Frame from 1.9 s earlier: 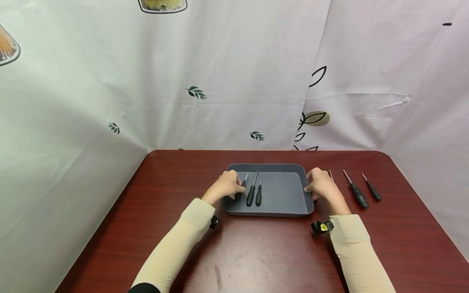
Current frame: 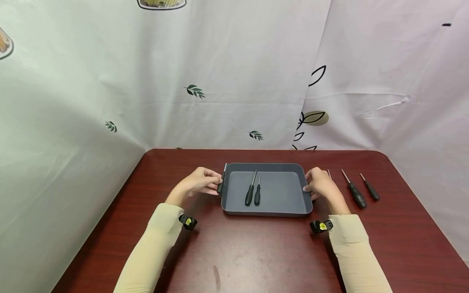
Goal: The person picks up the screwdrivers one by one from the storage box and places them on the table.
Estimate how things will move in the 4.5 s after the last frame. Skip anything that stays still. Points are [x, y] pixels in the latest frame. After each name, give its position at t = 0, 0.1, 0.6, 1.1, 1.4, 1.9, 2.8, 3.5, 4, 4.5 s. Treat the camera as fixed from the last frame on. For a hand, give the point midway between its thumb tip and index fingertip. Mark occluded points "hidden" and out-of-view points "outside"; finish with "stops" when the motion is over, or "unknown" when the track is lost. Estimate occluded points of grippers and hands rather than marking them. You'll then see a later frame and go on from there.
small black screwdriver: [222, 181] [219, 181] [211, 181] [206, 183] [205, 184] stops
left hand: [217, 181] [215, 181] [206, 182] [201, 184] [200, 185] [198, 187] [200, 190] [199, 190] [201, 185] [216, 183]

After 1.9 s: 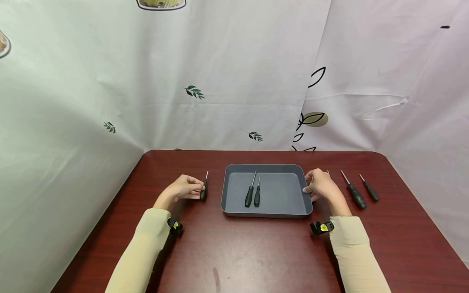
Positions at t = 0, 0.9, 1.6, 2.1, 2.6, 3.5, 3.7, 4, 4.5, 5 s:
left hand: [198, 188] [199, 191] [199, 191] [200, 186] [216, 184] [238, 186] [241, 186] [244, 187] [248, 191] [249, 193]

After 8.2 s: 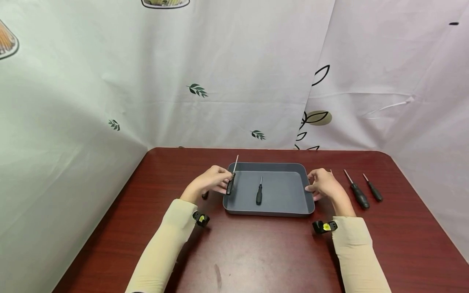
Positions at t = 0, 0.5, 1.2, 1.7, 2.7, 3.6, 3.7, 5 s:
long black screwdriver: [232, 177] [224, 176] [211, 176] [201, 177] [191, 176] [190, 178] [190, 178] [194, 181]
left hand: [228, 179] [220, 177] [206, 176] [197, 176] [185, 176] [184, 182] [184, 182] [188, 186]

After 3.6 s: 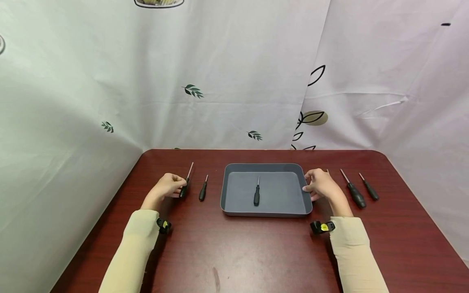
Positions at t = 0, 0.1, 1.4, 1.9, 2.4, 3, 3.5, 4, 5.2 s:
left hand: [180, 184] [180, 184] [184, 188] [184, 188] [186, 183] [195, 183] [209, 183] [221, 184] [241, 188]

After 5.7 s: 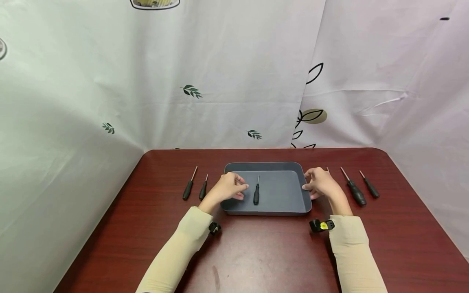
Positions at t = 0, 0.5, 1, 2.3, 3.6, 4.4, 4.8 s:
small black screwdriver: [256, 190] [256, 190] [256, 190] [255, 191] [253, 188] [247, 182] [236, 181]
left hand: [244, 187] [248, 187] [252, 186] [254, 193] [252, 187] [246, 182] [234, 180]

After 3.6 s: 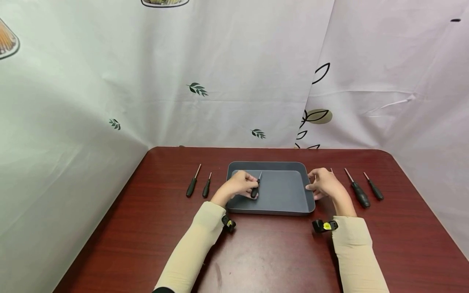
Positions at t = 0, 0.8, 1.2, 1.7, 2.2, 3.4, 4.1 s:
small black screwdriver: [256, 186] [251, 181] [240, 179] [229, 178] [218, 178] [198, 179] [191, 179]
left hand: [256, 185] [250, 180] [238, 178] [225, 178] [214, 177] [193, 177] [185, 176]

